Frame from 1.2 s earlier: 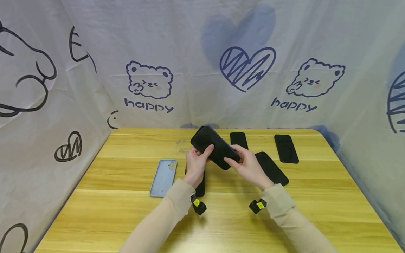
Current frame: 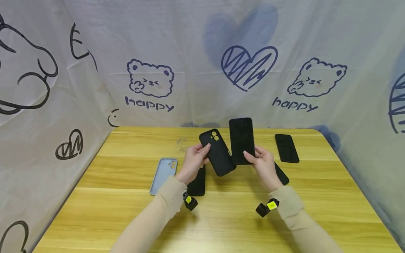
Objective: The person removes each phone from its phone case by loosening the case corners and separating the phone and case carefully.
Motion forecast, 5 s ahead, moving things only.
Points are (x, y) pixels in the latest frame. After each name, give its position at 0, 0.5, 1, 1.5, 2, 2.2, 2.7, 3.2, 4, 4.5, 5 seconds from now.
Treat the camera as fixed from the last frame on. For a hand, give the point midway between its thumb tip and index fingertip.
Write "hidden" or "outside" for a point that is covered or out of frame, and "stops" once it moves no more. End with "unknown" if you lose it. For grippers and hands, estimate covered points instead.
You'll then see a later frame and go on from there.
black smartphone with blue edges: (242, 141) (255, 142) (253, 145) (249, 147) (248, 146) (248, 146) (241, 141) (221, 134) (211, 142) (207, 141) (206, 142)
black phone case: (218, 152) (229, 167) (235, 175) (234, 180) (235, 180) (240, 182) (235, 186) stops
left hand: (210, 144) (219, 155) (220, 164) (218, 171) (222, 169) (226, 173) (222, 165) (209, 166) (199, 177) stops
right hand: (240, 146) (252, 146) (251, 149) (246, 150) (247, 150) (247, 150) (241, 143) (225, 136) (212, 143) (209, 143) (208, 144)

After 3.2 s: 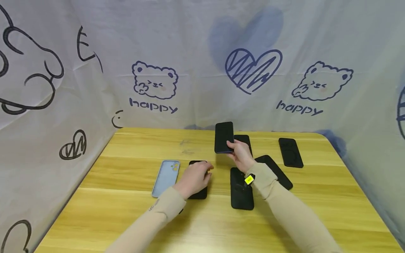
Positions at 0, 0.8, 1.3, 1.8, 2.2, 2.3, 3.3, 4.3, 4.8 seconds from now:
black smartphone with blue edges: (224, 137) (213, 144) (209, 143) stops
left hand: (212, 169) (202, 180) (202, 180) (201, 179) (203, 177) (203, 177) (211, 175) (226, 182) (227, 181)
right hand: (228, 139) (215, 146) (212, 146) (211, 146) (212, 146) (212, 146) (234, 143) (269, 171) (270, 178)

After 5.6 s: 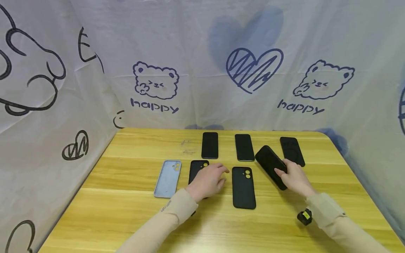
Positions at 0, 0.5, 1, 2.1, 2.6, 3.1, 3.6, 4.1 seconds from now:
black smartphone with glossy screen: (273, 167) (256, 154) (233, 158) (224, 160) stops
black phone case: (272, 168) (255, 155) (233, 159) (223, 162) stops
left hand: (225, 173) (225, 156) (224, 152) (222, 155) (225, 161) stops
right hand: (270, 166) (253, 155) (231, 158) (229, 145) (230, 142) stops

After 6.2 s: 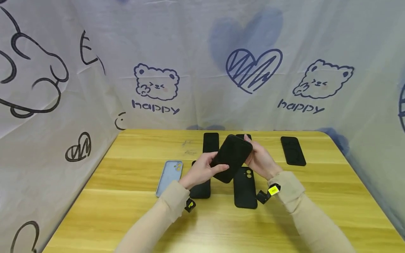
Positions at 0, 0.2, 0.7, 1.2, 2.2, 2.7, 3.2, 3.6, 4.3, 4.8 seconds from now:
black smartphone with glossy screen: (231, 159) (229, 157) (227, 158) (226, 160) (230, 159) (217, 143) (216, 142) (218, 146) stops
black phone case: (231, 160) (229, 158) (227, 160) (226, 162) (229, 162) (217, 145) (216, 144) (217, 147) stops
left hand: (227, 160) (225, 160) (224, 161) (223, 165) (225, 167) (219, 149) (219, 145) stops
right hand: (240, 139) (243, 139) (236, 139) (234, 140) (238, 138) (238, 146) (231, 151) (235, 151) stops

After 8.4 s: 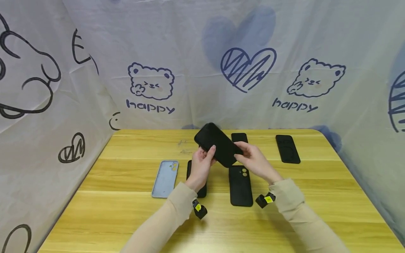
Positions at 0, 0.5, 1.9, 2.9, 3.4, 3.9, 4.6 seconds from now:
black smartphone with glossy screen: (220, 144) (223, 143) (269, 139) (300, 145) (303, 148) (292, 144) (277, 140)
black phone case: (217, 147) (211, 146) (240, 163) (278, 185) (279, 188) (285, 189) (284, 190)
left hand: (214, 144) (215, 144) (232, 156) (266, 174) (265, 177) (269, 180) (248, 168)
right hand: (229, 149) (224, 150) (268, 141) (294, 147) (303, 148) unknown

